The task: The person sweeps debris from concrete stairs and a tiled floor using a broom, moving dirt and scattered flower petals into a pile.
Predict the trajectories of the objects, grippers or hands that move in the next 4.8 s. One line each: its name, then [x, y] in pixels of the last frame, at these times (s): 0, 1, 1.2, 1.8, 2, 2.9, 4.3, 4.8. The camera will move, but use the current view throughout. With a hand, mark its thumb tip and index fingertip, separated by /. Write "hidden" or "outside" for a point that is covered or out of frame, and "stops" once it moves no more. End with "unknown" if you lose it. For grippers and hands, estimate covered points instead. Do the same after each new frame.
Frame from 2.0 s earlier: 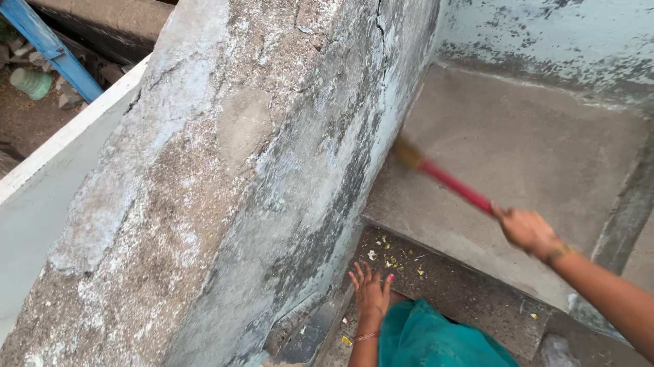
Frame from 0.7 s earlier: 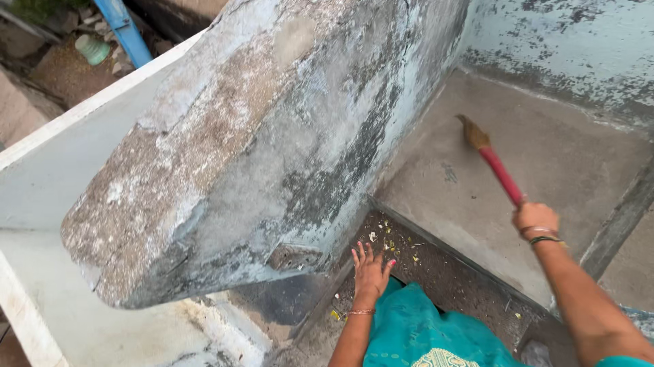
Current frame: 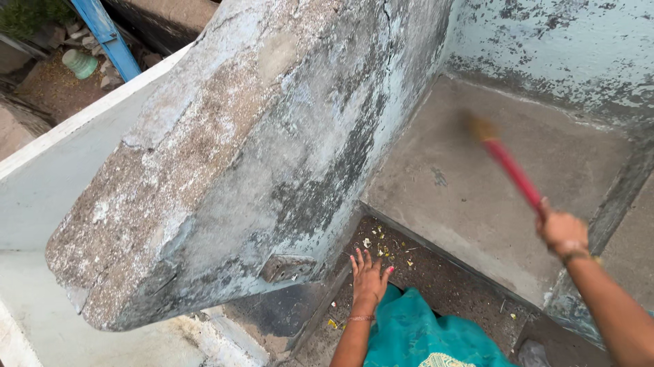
straw broom with red handle: [504, 160] [545, 133] [476, 144] [573, 178] [577, 194] [536, 313] outside outside
left hand: [391, 268]/[380, 260] [390, 254]/[380, 245] [383, 256]/[372, 250] [392, 257]/[380, 248] [394, 272]/[381, 262] [416, 338]/[401, 317] outside outside
right hand: [534, 213]/[540, 205] [534, 167]/[549, 168] [498, 187]/[505, 182] [577, 239]/[591, 223] [570, 240]/[576, 245] outside/[560, 362] outside outside

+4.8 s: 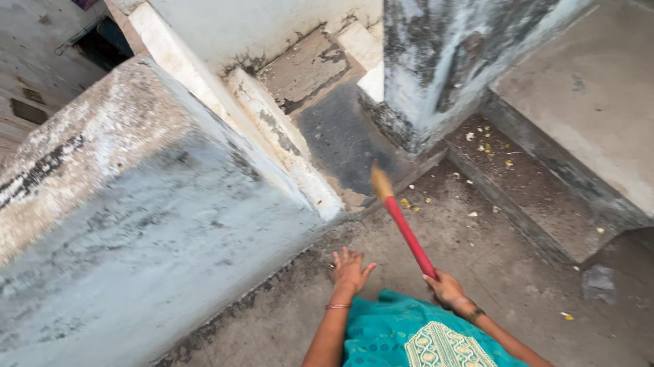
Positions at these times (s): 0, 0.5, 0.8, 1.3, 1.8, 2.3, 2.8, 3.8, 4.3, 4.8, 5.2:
straw broom with red handle: [402, 224] [368, 201] [335, 191] [342, 189] [389, 193] [341, 152] [341, 138] [302, 102] [358, 135] [363, 125] [355, 145]
left hand: [375, 264]/[362, 251] [320, 244]/[315, 232] [322, 229]/[320, 218] [319, 226]/[319, 214] [318, 224]/[317, 213] [323, 194]/[317, 188] [327, 168]/[315, 163] [321, 173]/[309, 173] [325, 181]/[313, 180] [334, 182]/[323, 181] [345, 167]/[335, 163]
right hand: [422, 274]/[426, 275] [369, 232]/[373, 237] [344, 227]/[351, 224] [347, 227]/[355, 220] [370, 222]/[380, 222] [345, 181]/[353, 175] [347, 164]/[351, 162] [318, 123]/[323, 118] [357, 150]/[359, 154] [365, 147]/[366, 147] [370, 168]/[374, 168]

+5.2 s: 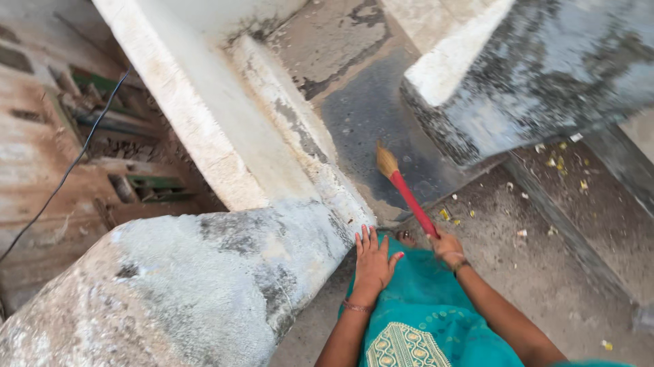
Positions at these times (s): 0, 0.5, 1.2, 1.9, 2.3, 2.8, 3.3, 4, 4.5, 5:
straw broom with red handle: [406, 194] [478, 221] [506, 203] [507, 200] [521, 201] [503, 208] [535, 197] [562, 183] [590, 175] [593, 171]
left hand: [402, 253]/[385, 236] [404, 261]/[390, 240] [551, 188]/[563, 136] outside outside outside outside outside outside outside
right hand: [426, 233]/[429, 226] [469, 262]/[478, 260] [486, 237]/[493, 235] [495, 232]/[491, 231] [499, 228]/[495, 226] [475, 247]/[487, 244] [503, 238]/[515, 234] [538, 217]/[542, 217] [557, 211]/[556, 212] [556, 202]/[554, 202]

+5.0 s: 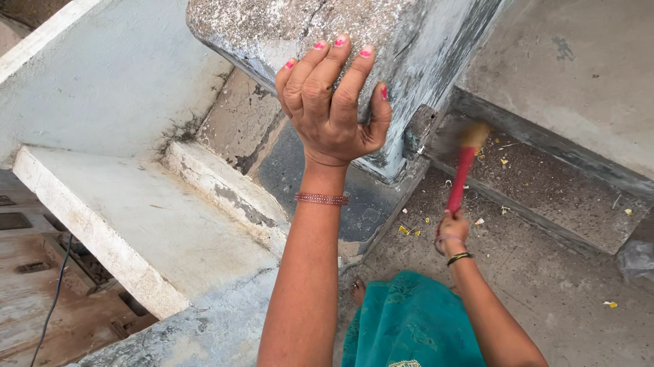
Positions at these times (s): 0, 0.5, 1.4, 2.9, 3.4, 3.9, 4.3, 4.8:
straw broom with red handle: [463, 169] [464, 174] [441, 184] [528, 170] [518, 194] [534, 158] [505, 218] [467, 193]
right hand: [446, 207]/[446, 207] [453, 214]/[454, 211] [450, 228]/[455, 220] [557, 214]/[560, 231] [555, 235]/[555, 227] [574, 190]/[579, 202] [578, 253]/[551, 232] [505, 224]/[505, 215]

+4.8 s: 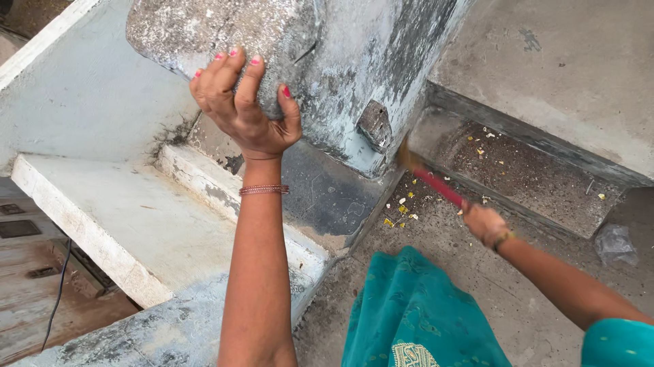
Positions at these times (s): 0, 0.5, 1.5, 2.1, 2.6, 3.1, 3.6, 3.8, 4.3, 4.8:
straw broom with red handle: [433, 182] [425, 203] outside outside outside outside outside outside outside outside
left hand: [279, 84]/[259, 62] [282, 86]/[262, 66] [275, 84]/[262, 57] [490, 211]/[474, 176] [561, 270]/[546, 232] [576, 320]/[544, 282] [629, 353]/[589, 316] outside/[605, 331] outside/[602, 338] outside/[582, 338]
right hand: [467, 210]/[469, 203] [455, 229]/[458, 227] outside outside outside outside outside outside outside outside

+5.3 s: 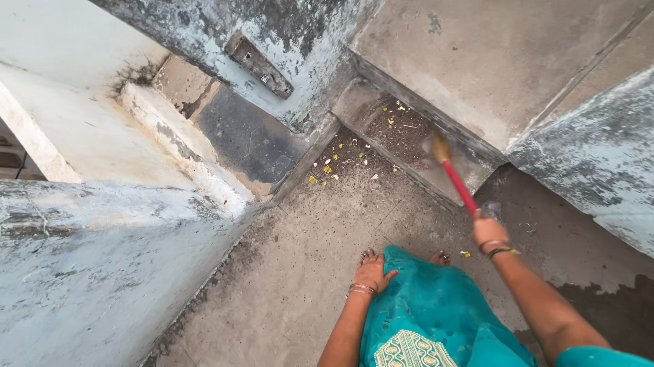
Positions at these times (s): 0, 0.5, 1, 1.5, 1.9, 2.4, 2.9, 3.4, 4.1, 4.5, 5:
straw broom with red handle: [454, 176] [443, 168] [415, 170] [393, 197] [443, 196] [493, 199] [501, 207] [493, 221] [465, 254] [498, 200] [398, 132]
left hand: [397, 272]/[379, 251] [399, 260]/[382, 242] [397, 262]/[378, 246] [395, 262]/[378, 247] [394, 261]/[377, 246] [395, 263]/[380, 245] [405, 266]/[391, 246] [413, 266]/[400, 243] [430, 259]/[416, 234] [414, 250]/[400, 230] [363, 214]/[352, 198]
right hand: [475, 214]/[479, 210] [474, 220]/[473, 200] [458, 214]/[455, 194] [435, 226]/[435, 213] [460, 231]/[466, 227] [504, 248]/[509, 229] [514, 252]/[519, 240] [515, 271]/[517, 250] [505, 307]/[500, 281] [484, 235]/[490, 238] [385, 162]/[395, 163]

